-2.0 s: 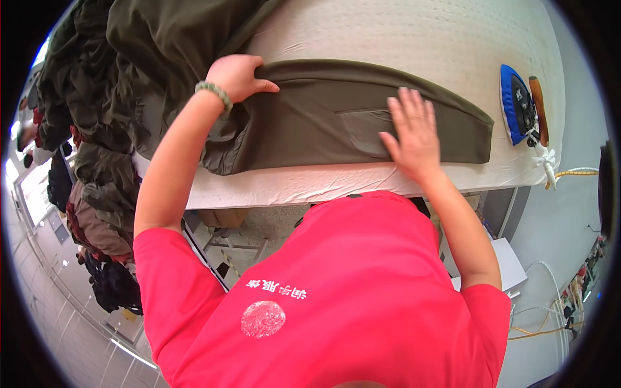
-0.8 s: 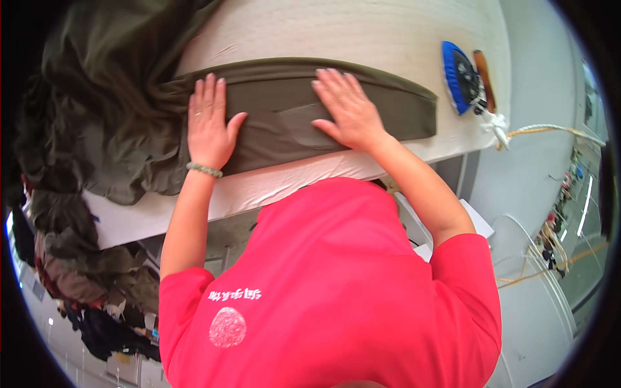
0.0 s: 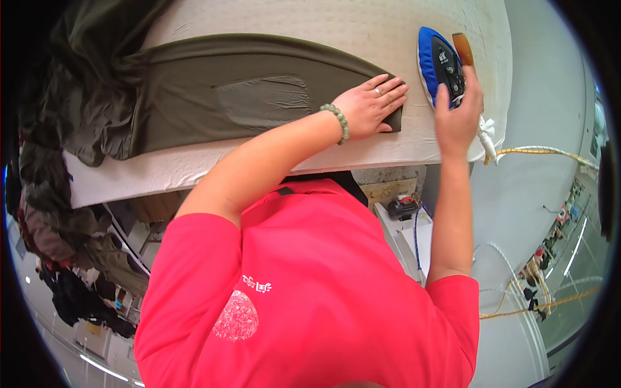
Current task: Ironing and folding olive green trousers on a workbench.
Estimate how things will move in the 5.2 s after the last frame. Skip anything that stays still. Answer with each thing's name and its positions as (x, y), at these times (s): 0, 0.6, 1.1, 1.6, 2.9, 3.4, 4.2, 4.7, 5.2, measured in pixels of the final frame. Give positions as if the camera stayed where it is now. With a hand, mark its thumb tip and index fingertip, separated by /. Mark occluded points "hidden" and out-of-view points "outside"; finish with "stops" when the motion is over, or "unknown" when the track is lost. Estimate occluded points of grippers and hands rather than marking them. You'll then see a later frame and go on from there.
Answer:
olive green garment with patches: (170, 87) (170, 87) (170, 87) (170, 87) (155, 116) (159, 110) (153, 90) (127, 68) (113, 63)
blue steam iron with wooden handle: (444, 68) (446, 67) (448, 66) (445, 68) (169, 75) (228, 108) (432, 49) stops
left hand: (386, 127)/(400, 93) (305, 148)/(300, 108) (298, 157)/(306, 125) (340, 96)/(334, 56) (142, 152)/(153, 154) (141, 157)/(148, 160) (278, 36)/(244, 5) (98, 129)/(89, 143) (54, 88)/(56, 90)
right hand: (437, 86)/(458, 70) (452, 59)/(459, 70) (455, 59)/(462, 70) (453, 60)/(461, 72) (176, 62)/(186, 45) (248, 100)/(255, 73) (320, 57)/(350, 17) (377, 107)/(400, 77) (369, 81)/(377, 55)

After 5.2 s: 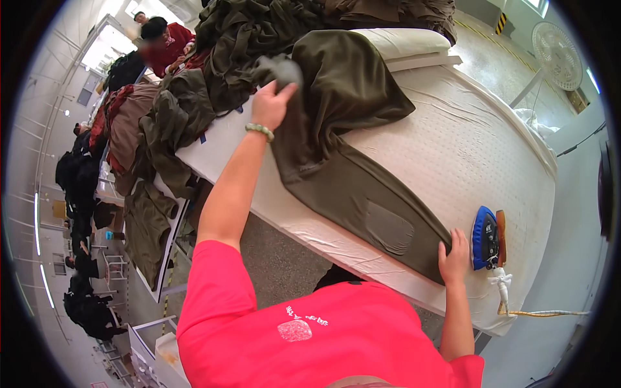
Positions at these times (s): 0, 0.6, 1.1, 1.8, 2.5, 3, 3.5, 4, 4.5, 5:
olive green garment with patches: (340, 131) (361, 231) (362, 209) (225, 119) (323, 170) (321, 148) (323, 163) (329, 159) (301, 160) (277, 145)
left hand: (298, 93)/(290, 94) (268, 292)/(275, 282) (236, 241)/(236, 226) (92, 45)/(93, 44) (333, 137)/(333, 128) (275, 95)/(272, 96) (325, 111)/(318, 110) (333, 112)/(326, 109) (315, 199)/(319, 202) (294, 146)/(298, 143)
right hand: (444, 246)/(456, 231) (399, 138)/(404, 119) (546, 154)/(542, 144) (492, 249)/(497, 227) (460, 260)/(468, 259) (464, 247)/(467, 235) (451, 262)/(449, 262) (463, 261)/(468, 254) (457, 265)/(459, 260) (453, 240)/(453, 229)

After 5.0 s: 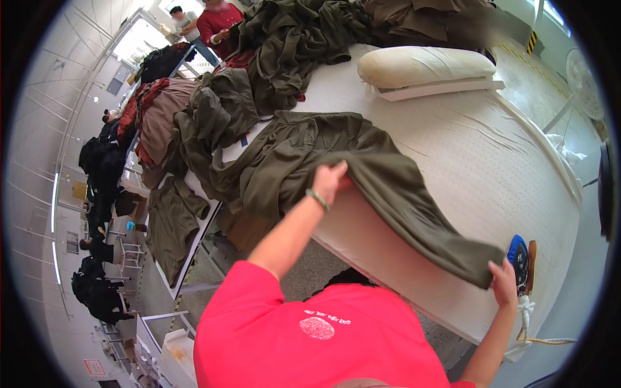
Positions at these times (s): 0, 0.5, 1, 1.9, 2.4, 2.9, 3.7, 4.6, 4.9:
olive green garment with patches: (330, 160) (367, 179) (385, 192) (349, 153) (335, 139) (360, 158) (388, 187) (393, 184) (392, 183)
left hand: (345, 162)/(348, 159) (348, 189)/(346, 187) (345, 196)/(346, 193) (346, 161)/(347, 158) (319, 106)/(315, 110) (351, 160)/(348, 159) (398, 151)/(406, 145) (407, 236)/(416, 231) (408, 255)/(414, 248)
right hand: (491, 264)/(491, 253) (489, 270)/(495, 258) (476, 288)/(491, 266) (549, 277)/(550, 266) (525, 232)/(524, 227) (502, 240)/(506, 234) (489, 270)/(489, 270) (488, 281)/(500, 273) (437, 272)/(449, 261)

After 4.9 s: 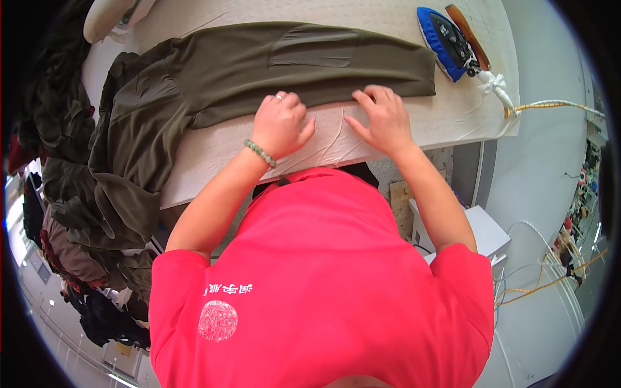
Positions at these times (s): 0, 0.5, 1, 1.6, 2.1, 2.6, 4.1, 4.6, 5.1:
olive green garment with patches: (209, 82) (193, 93) (189, 100) (205, 86) (242, 78) (227, 82) (223, 96) (218, 102) (215, 97)
left hand: (304, 124)/(303, 112) (303, 123)/(296, 109) (231, 125)/(229, 115) (263, 128)/(265, 104) (317, 85)/(310, 57) (369, 100)/(352, 65) (378, 115)/(367, 82) (194, 118)/(194, 126) (215, 123)/(209, 134)
right hand: (353, 115)/(357, 94) (322, 119)/(323, 96) (294, 132)/(290, 108) (349, 123)/(348, 103) (442, 87)/(444, 60) (423, 89)/(428, 66) (380, 88)/(369, 62) (306, 83)/(284, 82) (274, 116)/(255, 80)

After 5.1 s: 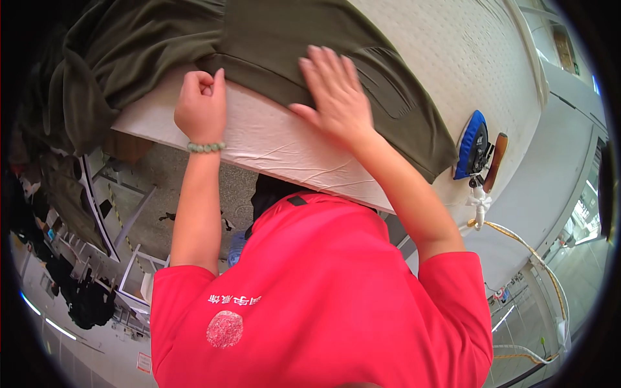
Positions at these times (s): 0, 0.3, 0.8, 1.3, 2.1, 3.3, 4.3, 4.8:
olive green garment with patches: (247, 39) (267, 51) (267, 51) (267, 51) (163, 65) (249, 16) hidden (242, 4)
blue steam iron with wooden handle: (478, 148) (478, 148) (475, 144) (400, 125) (264, 60) (481, 149) stops
left hand: (231, 69)/(215, 76) (362, 111)/(363, 74) (421, 175)/(436, 144) (412, 210)/(429, 195) (226, 68)/(227, 79) (351, 105)/(383, 79) unknown
right hand: (295, 105)/(307, 58) (417, 171)/(439, 147) (487, 139)/(490, 138) (423, 131)/(430, 107) (285, 63)/(300, 43) (349, 123)/(376, 88) (476, 184)/(482, 179) (424, 110)/(444, 92)

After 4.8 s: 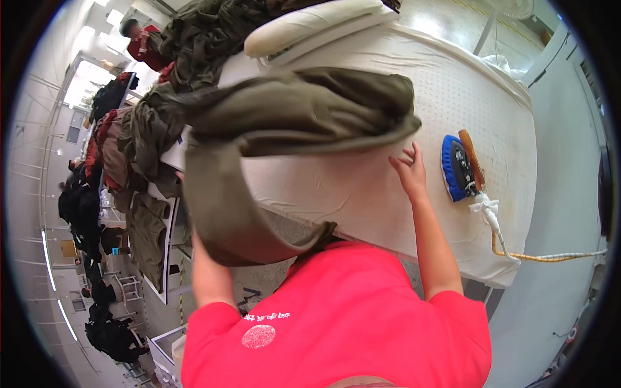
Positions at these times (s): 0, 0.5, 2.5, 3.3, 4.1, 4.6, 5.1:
olive green garment with patches: (277, 121) (265, 128) (212, 6) (337, 146) (343, 153) (343, 146) (337, 157)
left hand: (178, 177)/(204, 161) (153, 170)/(165, 161) unknown
right hand: (391, 159)/(406, 143) (423, 113)/(423, 103) unknown

